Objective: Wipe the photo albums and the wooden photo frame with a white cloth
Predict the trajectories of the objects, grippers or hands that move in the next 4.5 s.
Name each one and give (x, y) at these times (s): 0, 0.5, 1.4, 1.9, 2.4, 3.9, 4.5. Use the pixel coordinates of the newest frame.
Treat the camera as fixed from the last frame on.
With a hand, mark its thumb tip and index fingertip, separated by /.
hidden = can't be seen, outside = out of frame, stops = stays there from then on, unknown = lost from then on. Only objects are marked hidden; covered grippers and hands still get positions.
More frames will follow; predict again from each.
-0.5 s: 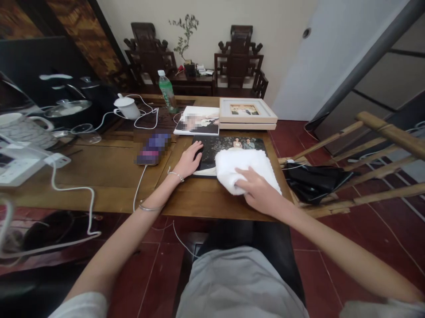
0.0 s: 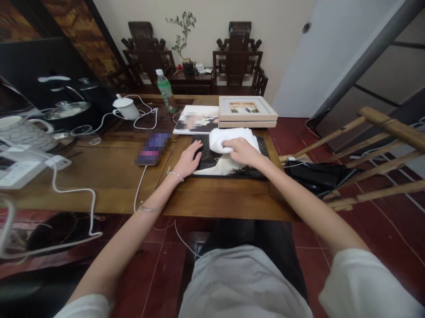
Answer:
white cloth: (232, 139) (234, 153) (227, 138) (236, 161) (216, 148) (256, 131) (262, 161)
right hand: (235, 152)/(222, 153) (232, 171)/(217, 167) (223, 153)/(211, 150) (239, 182)/(220, 176) (214, 166)/(197, 165) (258, 141)/(247, 140) (271, 181)/(255, 181)

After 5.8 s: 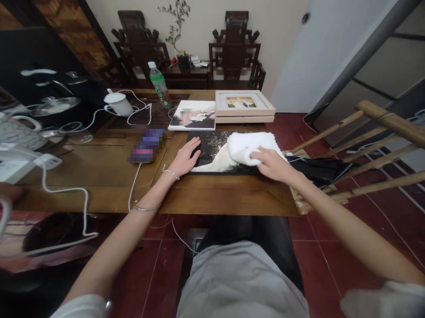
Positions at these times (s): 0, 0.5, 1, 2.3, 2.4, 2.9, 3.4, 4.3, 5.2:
white cloth: (253, 147) (256, 132) (259, 161) (245, 151) (241, 140) (242, 142) (238, 155) (234, 171) (231, 154)
right hand: (261, 163)/(248, 165) (260, 148)/(249, 148) (270, 184)/(254, 184) (249, 169)/(234, 168) (244, 157)/(231, 156) (242, 158)/(229, 158) (238, 174)/(222, 171) (236, 193)/(216, 189) (230, 174)/(214, 170)

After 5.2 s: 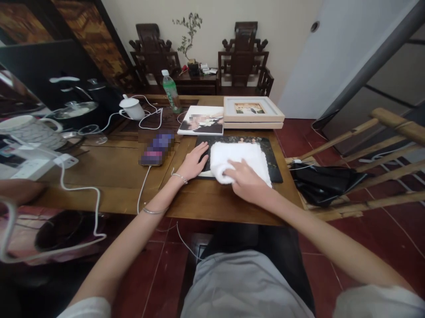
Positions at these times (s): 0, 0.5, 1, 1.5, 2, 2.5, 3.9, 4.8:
white cloth: (238, 160) (232, 143) (237, 153) (240, 145) (227, 168) (232, 136) (270, 173) (265, 154)
left hand: (208, 155)/(211, 146) (208, 156)/(211, 145) (208, 155)/(211, 146) (208, 154)/(211, 145) (200, 145)/(205, 135) (209, 156)/(212, 148) stops
right hand: (237, 180)/(221, 176) (228, 156)/(215, 155) (233, 172)/(218, 168) (235, 162)/(221, 157) (228, 188)/(210, 190) (226, 145)/(215, 142) (280, 196)/(263, 196) (276, 174)/(266, 175)

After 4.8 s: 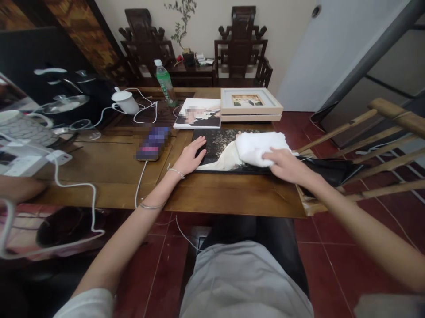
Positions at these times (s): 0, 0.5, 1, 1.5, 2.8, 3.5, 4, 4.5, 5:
white cloth: (262, 147) (258, 153) (246, 125) (251, 169) (241, 165) (231, 131) (234, 161) (226, 136) (240, 153)
left hand: (206, 150)/(209, 141) (206, 150)/(209, 141) (206, 150)/(209, 141) (206, 150)/(209, 142) (205, 150)/(209, 141) (202, 149)/(208, 140) (202, 149)/(208, 140) (196, 138)/(202, 129) (205, 143)/(207, 137)
right hand: (273, 166)/(264, 167) (271, 170)/(263, 174) (250, 130)/(246, 131) (254, 191)/(234, 189) (244, 185)/(227, 186) (227, 142)/(215, 143) (235, 179)/(218, 179) (220, 152)/(205, 148) (247, 172)/(230, 174)

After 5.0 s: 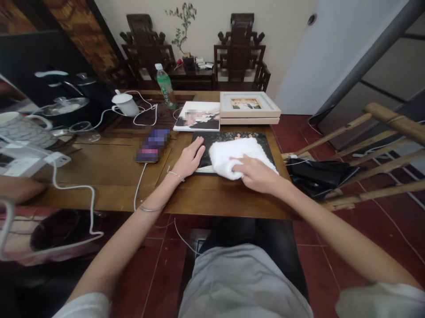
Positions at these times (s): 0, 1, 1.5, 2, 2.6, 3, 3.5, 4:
white cloth: (239, 155) (252, 130) (263, 173) (253, 130) (267, 169) (252, 142) (246, 148) (236, 143)
right hand: (246, 174)/(229, 176) (251, 142)/(240, 143) (272, 198)/(256, 200) (262, 137)/(260, 137) (282, 189)/(270, 193) (260, 156)/(252, 159) (246, 168)/(228, 166) (234, 158)/(220, 154)

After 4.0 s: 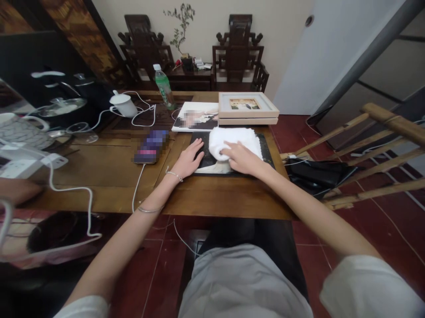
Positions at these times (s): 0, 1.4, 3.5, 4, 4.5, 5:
white cloth: (234, 143) (216, 149) (270, 158) (267, 159) stops
left hand: (204, 152)/(206, 143) (159, 134)/(165, 125) (195, 145)/(199, 147) (204, 157)/(191, 145) (203, 156)/(194, 149) (202, 156)/(195, 150)
right hand: (233, 158)/(218, 155) (202, 170)/(193, 165) (275, 179)/(258, 178) (266, 178)/(250, 176) stops

